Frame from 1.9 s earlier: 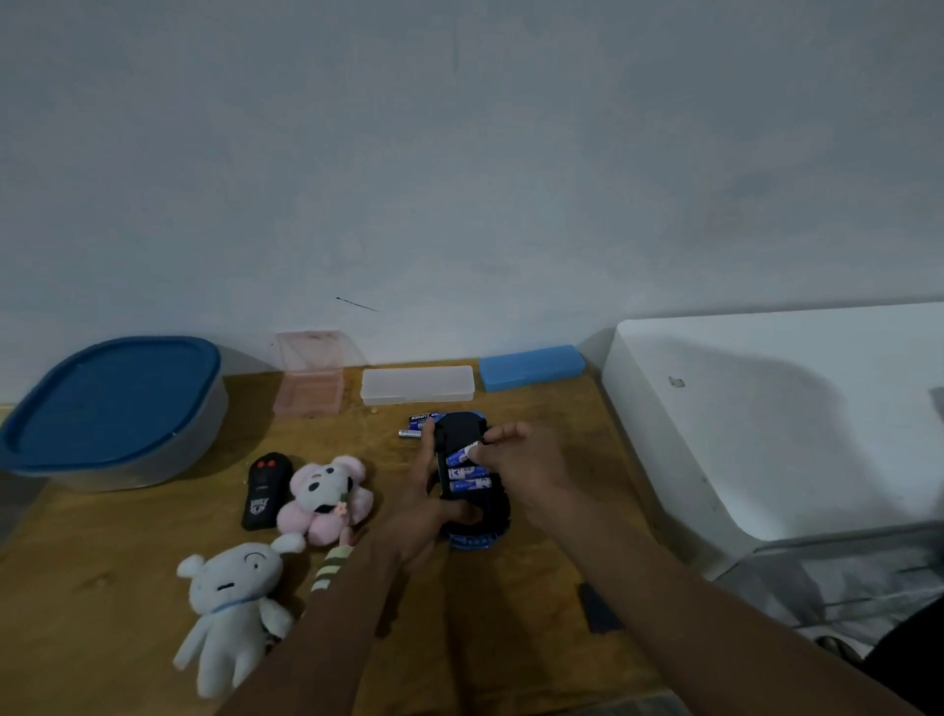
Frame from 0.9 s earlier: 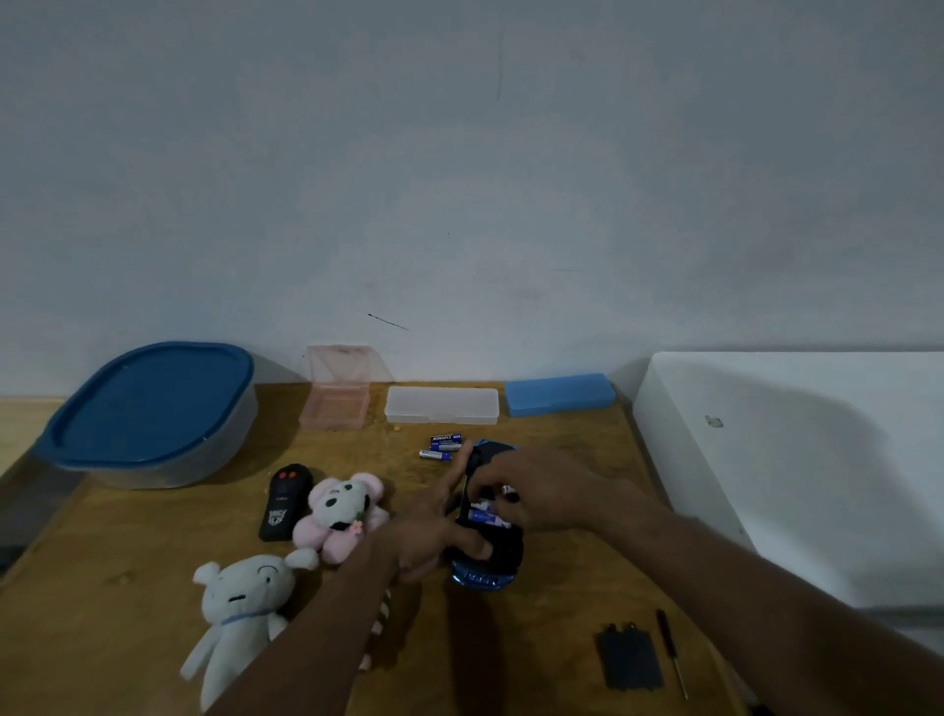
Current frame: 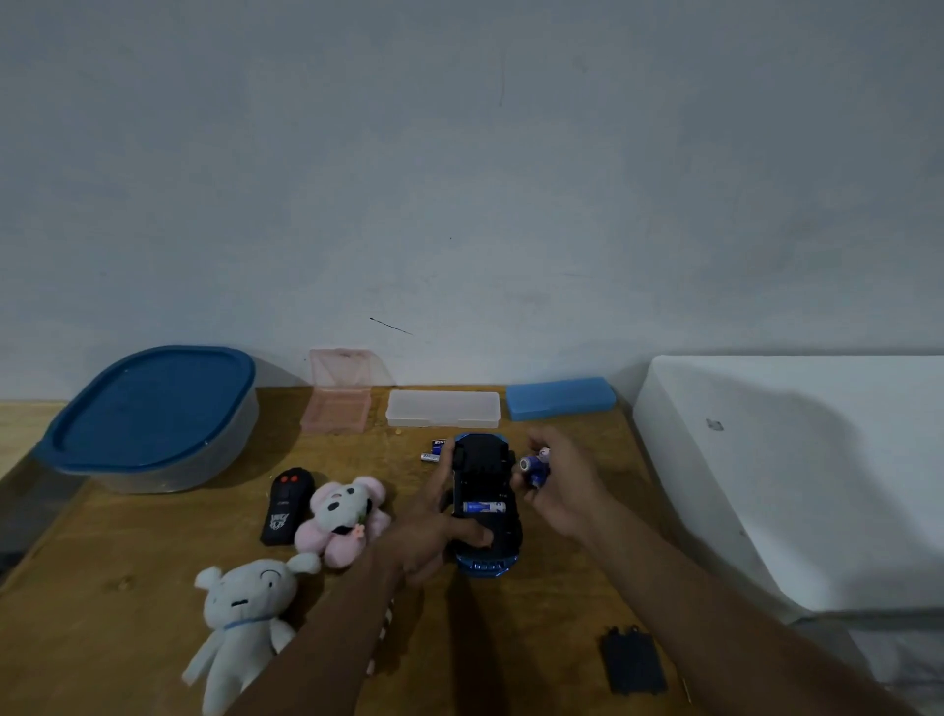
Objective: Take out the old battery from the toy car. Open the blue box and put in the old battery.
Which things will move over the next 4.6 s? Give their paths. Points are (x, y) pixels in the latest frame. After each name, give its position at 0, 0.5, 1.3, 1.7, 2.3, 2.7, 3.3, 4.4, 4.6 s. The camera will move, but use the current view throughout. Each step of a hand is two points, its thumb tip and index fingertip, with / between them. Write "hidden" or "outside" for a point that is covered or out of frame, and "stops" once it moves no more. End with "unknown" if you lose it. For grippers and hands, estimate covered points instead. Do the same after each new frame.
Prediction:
black and blue toy car: (484, 503) (482, 506) (481, 517) (490, 530) (518, 598) (514, 596) (505, 593) stops
blue and white battery: (484, 506) (482, 511) (481, 522) (498, 513) (615, 579) (663, 625) hidden (644, 418) (632, 406)
left hand: (486, 548)/(469, 441) (488, 552)/(456, 446) (482, 564)/(453, 455) (500, 587)/(468, 469) (543, 664)/(503, 541) (550, 667)/(530, 563) (509, 578)/(495, 568) (560, 414)/(542, 381) (558, 411)/(552, 377)
right hand: (522, 437)/(522, 445) (513, 482)/(511, 495) (499, 515)/(509, 512) (514, 493)/(511, 499) (583, 539)/(601, 567) (608, 565)/(617, 583) (632, 590)/(639, 597) (616, 409)/(627, 418) (611, 400)/(616, 401)

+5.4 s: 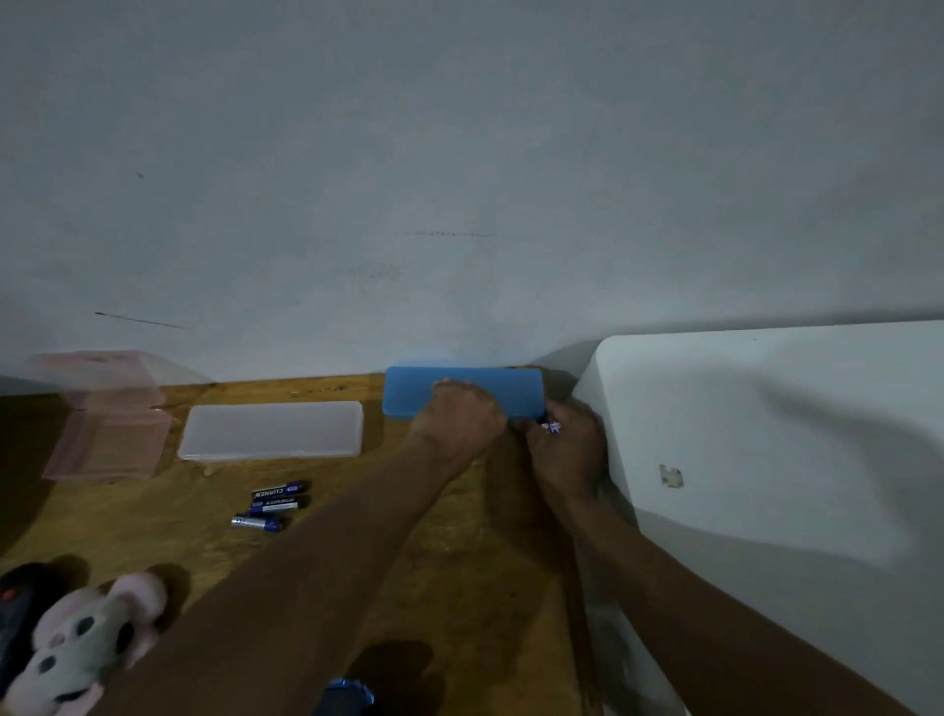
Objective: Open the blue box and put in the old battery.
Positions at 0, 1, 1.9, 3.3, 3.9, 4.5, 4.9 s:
blue plastic box: (465, 391) (469, 417) (460, 413) (463, 422) (461, 419) (461, 410) (462, 408)
blue and white battery: (552, 427) (562, 462) hidden hidden hidden hidden hidden
left hand: (460, 400)/(467, 377) (460, 375)/(466, 361) (462, 363)/(470, 350) (389, 439)/(385, 413) (392, 441)/(395, 439) (394, 439)/(394, 428) (391, 436)/(394, 422)
right hand: (520, 415)/(528, 406) (533, 444)/(542, 444) (456, 432)/(455, 396) (522, 434)/(527, 430) (526, 431)/(529, 426) (527, 423)/(531, 417) (526, 427)/(537, 411)

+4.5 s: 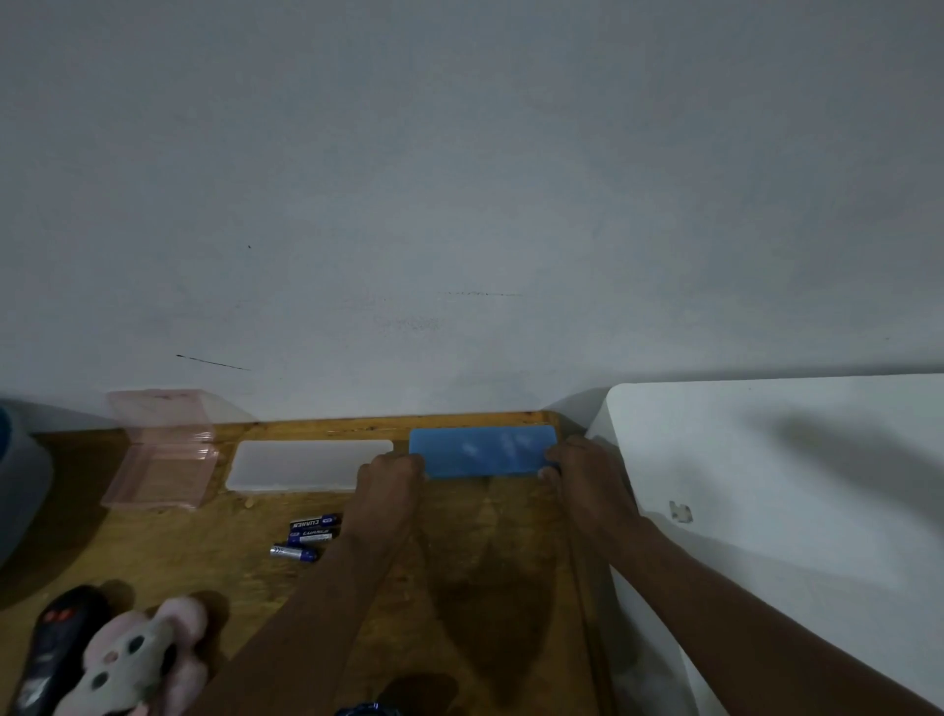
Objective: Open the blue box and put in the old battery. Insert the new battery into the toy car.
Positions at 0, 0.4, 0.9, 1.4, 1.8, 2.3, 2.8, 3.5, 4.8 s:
black and blue toy car: (369, 710) (369, 710) (369, 710) (369, 710) (404, 712) (355, 668) (306, 598) (285, 568) (339, 582)
dark blue and silver battery: (293, 554) (293, 554) (293, 554) (293, 554) (293, 554) (293, 554) hidden hidden (361, 695)
dark blue and silver battery: (311, 537) (311, 537) (311, 537) (311, 537) (311, 537) (311, 537) hidden hidden (376, 711)
dark blue and silver battery: (314, 524) (314, 524) (314, 524) (314, 524) (314, 524) (314, 524) hidden hidden (388, 713)
left hand: (422, 475)/(422, 466) (420, 472)/(422, 460) (421, 520)/(413, 491) outside outside outside outside/(161, 621) (198, 699)/(125, 559) outside/(181, 590)
right hand: (542, 464)/(546, 458) (542, 467)/(551, 453) (544, 526)/(552, 508) outside outside outside (284, 624)/(270, 636) (311, 587)/(284, 522) (356, 662)/(348, 649)

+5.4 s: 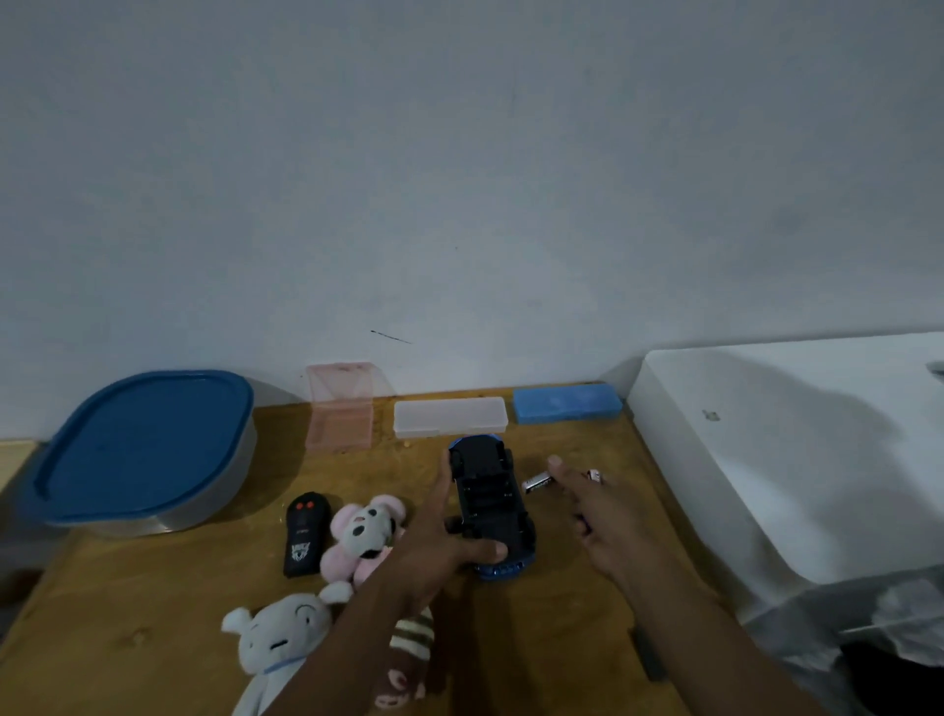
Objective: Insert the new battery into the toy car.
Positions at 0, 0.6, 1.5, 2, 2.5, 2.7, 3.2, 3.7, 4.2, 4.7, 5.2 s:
black and blue toy car: (491, 505) (535, 480) (534, 481) (521, 490) (518, 513) (514, 511) (512, 509) (504, 510) (504, 513) (498, 510) (497, 497)
dark blue and silver battery: (538, 481) (541, 457) (524, 462) (518, 471) (512, 493) (508, 490) (501, 487) (498, 488) (496, 489) (493, 490) (490, 478)
dark blue and silver battery: hidden hidden hidden (586, 472) (549, 490) (542, 473) hidden hidden hidden (495, 502) (489, 489)
dark blue and silver battery: (593, 475) (593, 446) (572, 449) (592, 489) (578, 461) (566, 464) (534, 473) hidden hidden hidden hidden
left hand: (503, 558)/(453, 448) (554, 520)/(493, 427) (542, 526)/(499, 421) (541, 544)/(489, 436) (537, 567)/(483, 456) (528, 565)/(477, 457) (523, 558)/(479, 454) (518, 563)/(472, 456) (519, 567)/(473, 460) (520, 565)/(461, 461) (514, 553)/(463, 451)
right hand: (547, 459)/(554, 473) (553, 437)/(565, 438) (528, 450)/(547, 461) (569, 461)/(574, 465) (540, 462)/(543, 461) (538, 449)/(532, 474) (508, 478)/(503, 457) (500, 495)/(476, 477) (508, 515)/(487, 501) (532, 447)/(507, 454) (509, 474)/(510, 461)

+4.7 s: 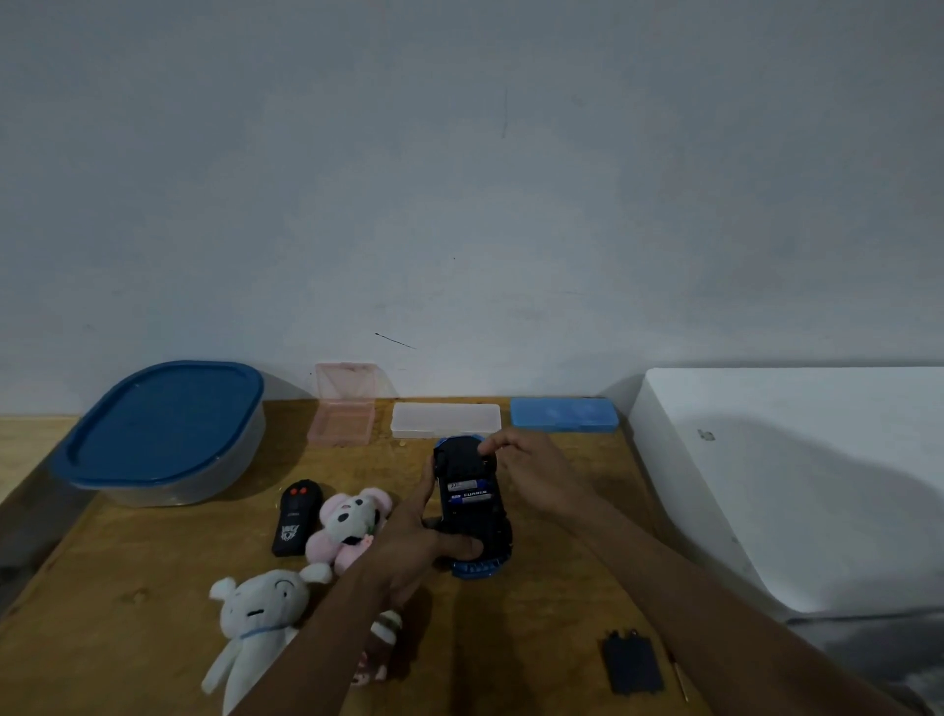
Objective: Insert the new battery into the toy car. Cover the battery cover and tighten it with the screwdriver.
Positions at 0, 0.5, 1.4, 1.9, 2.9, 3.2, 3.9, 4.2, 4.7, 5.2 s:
black and blue toy car: (470, 505) (470, 493) (467, 500) (498, 525) (559, 584) (556, 581) (540, 551) (532, 537) (520, 525) (526, 528)
black battery cover: (631, 661) (631, 661) (631, 661) (631, 661) (624, 661) (629, 662) (595, 527) (532, 520) (518, 516) (524, 523)
dark blue and silver battery: (466, 486) (464, 474) (464, 481) (494, 505) (557, 564) (553, 560) (537, 532) hidden hidden hidden
dark blue and silver battery: (469, 497) (464, 486) (465, 493) (495, 519) (560, 578) (555, 575) (539, 546) hidden hidden hidden
dark blue and silver battery: hidden hidden (465, 505) (496, 531) (560, 591) (556, 588) (540, 558) hidden hidden hidden
left hand: (483, 558)/(442, 457) (479, 547)/(444, 448) (468, 555)/(444, 446) (499, 575)/(489, 473) (571, 642)/(533, 527) (566, 639)/(531, 523) (543, 607)/(524, 497) (534, 591)/(528, 490) (522, 578)/(506, 472) (527, 579)/(511, 471)
right hand: (504, 445)/(481, 450) (479, 468)/(481, 457) (484, 499)/(493, 489) (511, 531)/(525, 527) (629, 683)/(634, 632) (637, 670)/(624, 623) (613, 521)/(602, 505) (554, 509)/(543, 497) (539, 503)/(525, 491) (538, 511)/(538, 481)

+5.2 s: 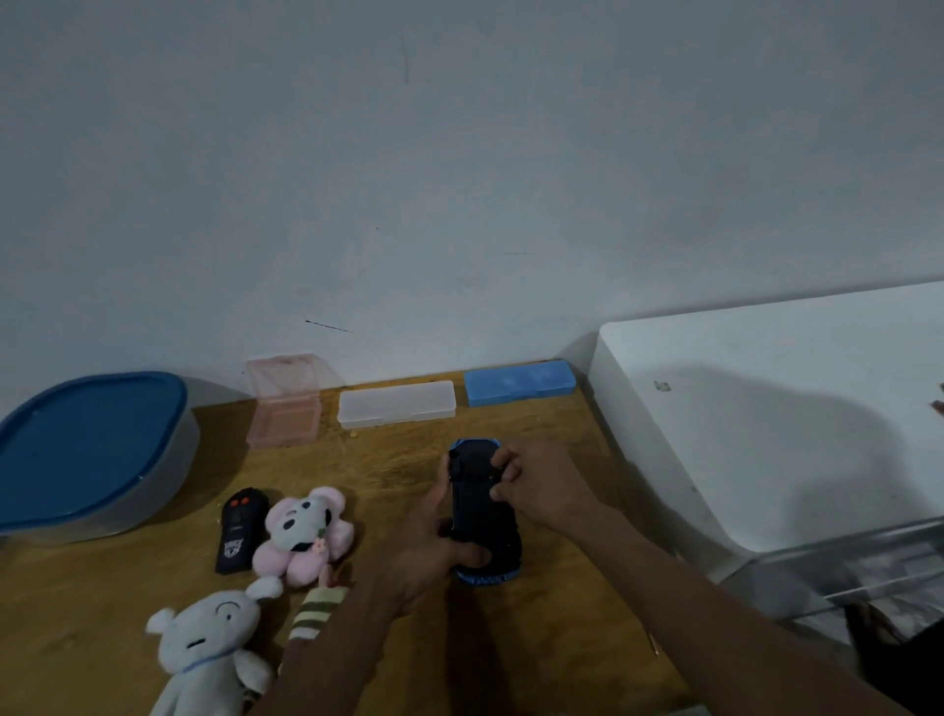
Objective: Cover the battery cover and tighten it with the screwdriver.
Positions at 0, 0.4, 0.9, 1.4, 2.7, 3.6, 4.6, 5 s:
black and blue toy car: (482, 511) (494, 517) (559, 546) (565, 561) (495, 461) (491, 472) (491, 490) (490, 492)
black battery cover: (481, 505) (492, 512) (568, 542) (578, 559) (498, 457) (494, 468) (492, 486) (489, 489)
small black screwdriver: (652, 642) (652, 642) (652, 642) (656, 617) (522, 393) (508, 405) (505, 420) (503, 421)
left hand: (487, 563)/(463, 453) (498, 559)/(475, 458) (565, 563)/(533, 483) (571, 582)/(530, 501) (493, 472)/(465, 404) (490, 483)/(460, 415) (490, 500)/(463, 429) (486, 501)/(463, 428)
right hand: (494, 490)/(492, 459) (503, 498)/(518, 467) (579, 524)/(596, 502) (644, 597)/(641, 590) (514, 385)/(520, 380) (504, 386)/(490, 371) (497, 406)/(506, 402) (494, 407)/(506, 402)

